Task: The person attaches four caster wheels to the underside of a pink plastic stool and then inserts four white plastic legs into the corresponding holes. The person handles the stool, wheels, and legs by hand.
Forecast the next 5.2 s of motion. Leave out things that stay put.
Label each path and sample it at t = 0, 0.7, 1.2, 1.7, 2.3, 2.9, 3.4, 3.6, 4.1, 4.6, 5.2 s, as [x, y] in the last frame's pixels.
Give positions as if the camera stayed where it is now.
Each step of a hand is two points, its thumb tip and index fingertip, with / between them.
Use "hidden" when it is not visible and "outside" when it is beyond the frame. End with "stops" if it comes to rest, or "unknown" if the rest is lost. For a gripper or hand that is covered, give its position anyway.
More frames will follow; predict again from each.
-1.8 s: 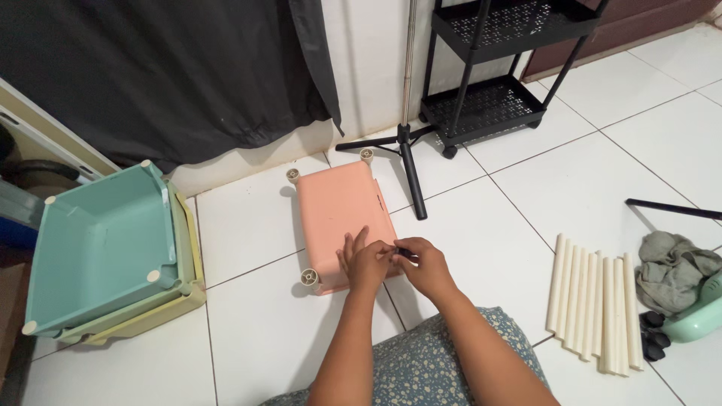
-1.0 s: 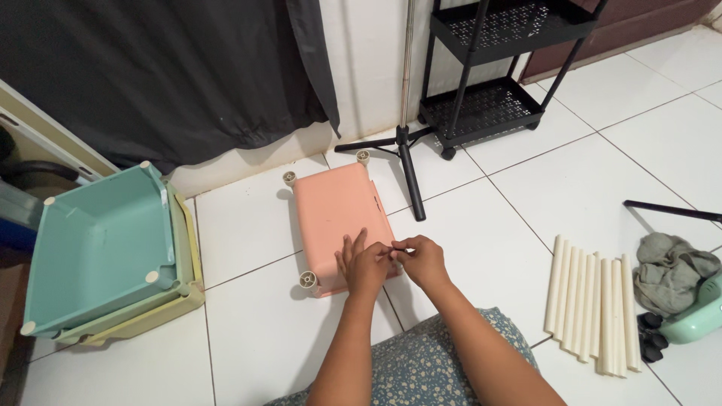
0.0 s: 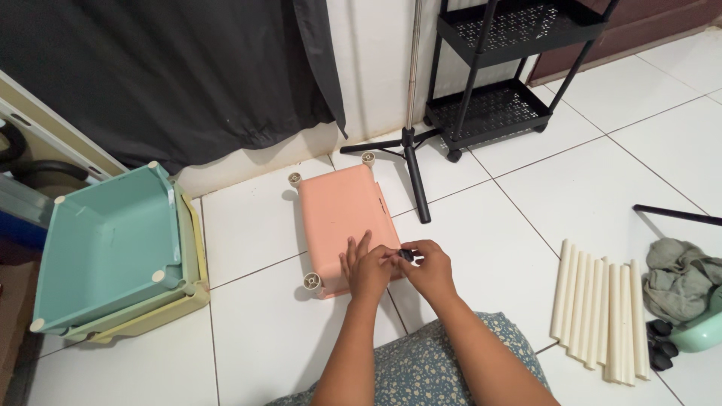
left hand: [395, 260]/[394, 255] [395, 258]/[394, 255] [395, 259]/[394, 255] [396, 259]/[394, 256] [396, 259]/[394, 255] [397, 260]/[398, 253] [450, 252]/[450, 237] [495, 263]/[495, 241] [625, 322]/[630, 292] [685, 368]/[692, 338] [663, 361]/[670, 336]
right hand: [398, 260]/[404, 248] [400, 257]/[406, 241] [403, 254]/[407, 242] [402, 255]/[406, 243] [403, 255]/[407, 243] [409, 255]/[414, 237] [460, 251]/[460, 227] [505, 264]/[509, 239] [630, 324]/[649, 305] [647, 361]/[660, 348] [653, 369]/[667, 363]

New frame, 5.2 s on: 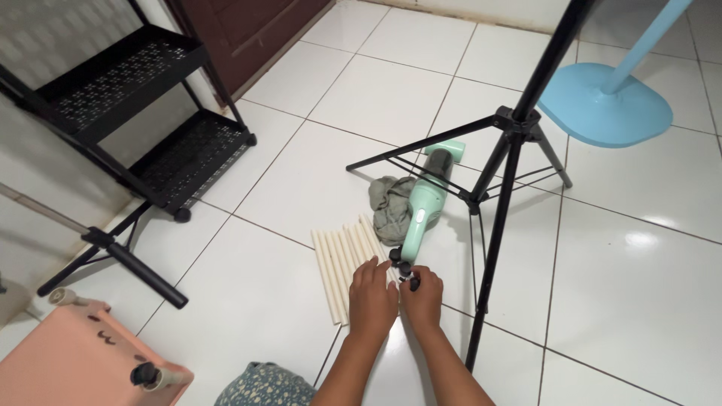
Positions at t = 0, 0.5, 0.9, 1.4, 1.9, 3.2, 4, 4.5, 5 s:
pink plastic stool body: [79, 363] [79, 363] [79, 363] [79, 363] [79, 363] [79, 363] [74, 385] stops
black caster wheel: [413, 282] [363, 275] [263, 301] [118, 392] outside outside outside stops
left hand: [392, 285]/[386, 263] [347, 283]/[345, 266] [259, 297]/[259, 291] [122, 386]/[126, 388] outside outside outside outside outside
right hand: [406, 283]/[411, 272] [357, 278]/[361, 263] [267, 299]/[266, 292] [117, 386]/[115, 380] outside outside outside outside outside

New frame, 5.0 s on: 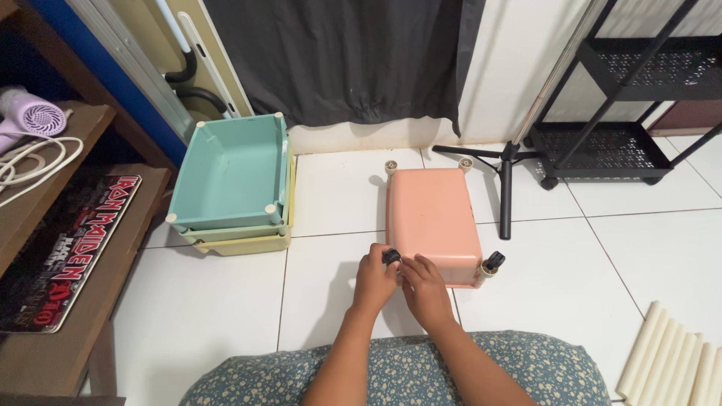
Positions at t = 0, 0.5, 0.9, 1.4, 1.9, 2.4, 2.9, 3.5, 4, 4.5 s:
black caster wheel: [390, 256] [393, 258] [392, 258] [391, 260] [392, 262] [391, 261] [391, 261] [389, 263] [397, 266] [399, 267]
right hand: [406, 280]/[401, 265] [405, 280]/[402, 269] [406, 281]/[402, 268] [406, 280]/[401, 268] [405, 277]/[402, 255] [400, 279]/[401, 254] [400, 278]/[403, 253] [396, 281]/[406, 248] [399, 275]/[406, 249] [398, 277]/[402, 254]

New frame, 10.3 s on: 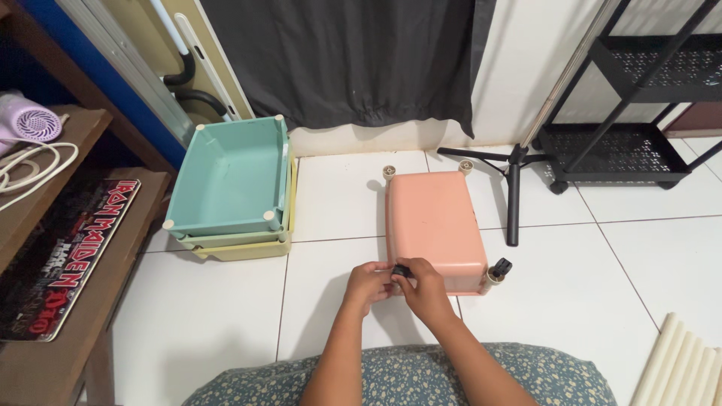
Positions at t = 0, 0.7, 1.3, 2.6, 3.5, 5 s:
left hand: [394, 272]/[392, 268] [390, 271]/[391, 268] [391, 273]/[390, 269] [393, 279]/[395, 261] [407, 269]/[401, 257] [389, 276]/[389, 271]
right hand: [395, 276]/[400, 260] [395, 276]/[399, 262] [396, 277]/[398, 264] [401, 287]/[404, 261] [401, 281]/[412, 257] [402, 278]/[403, 275]

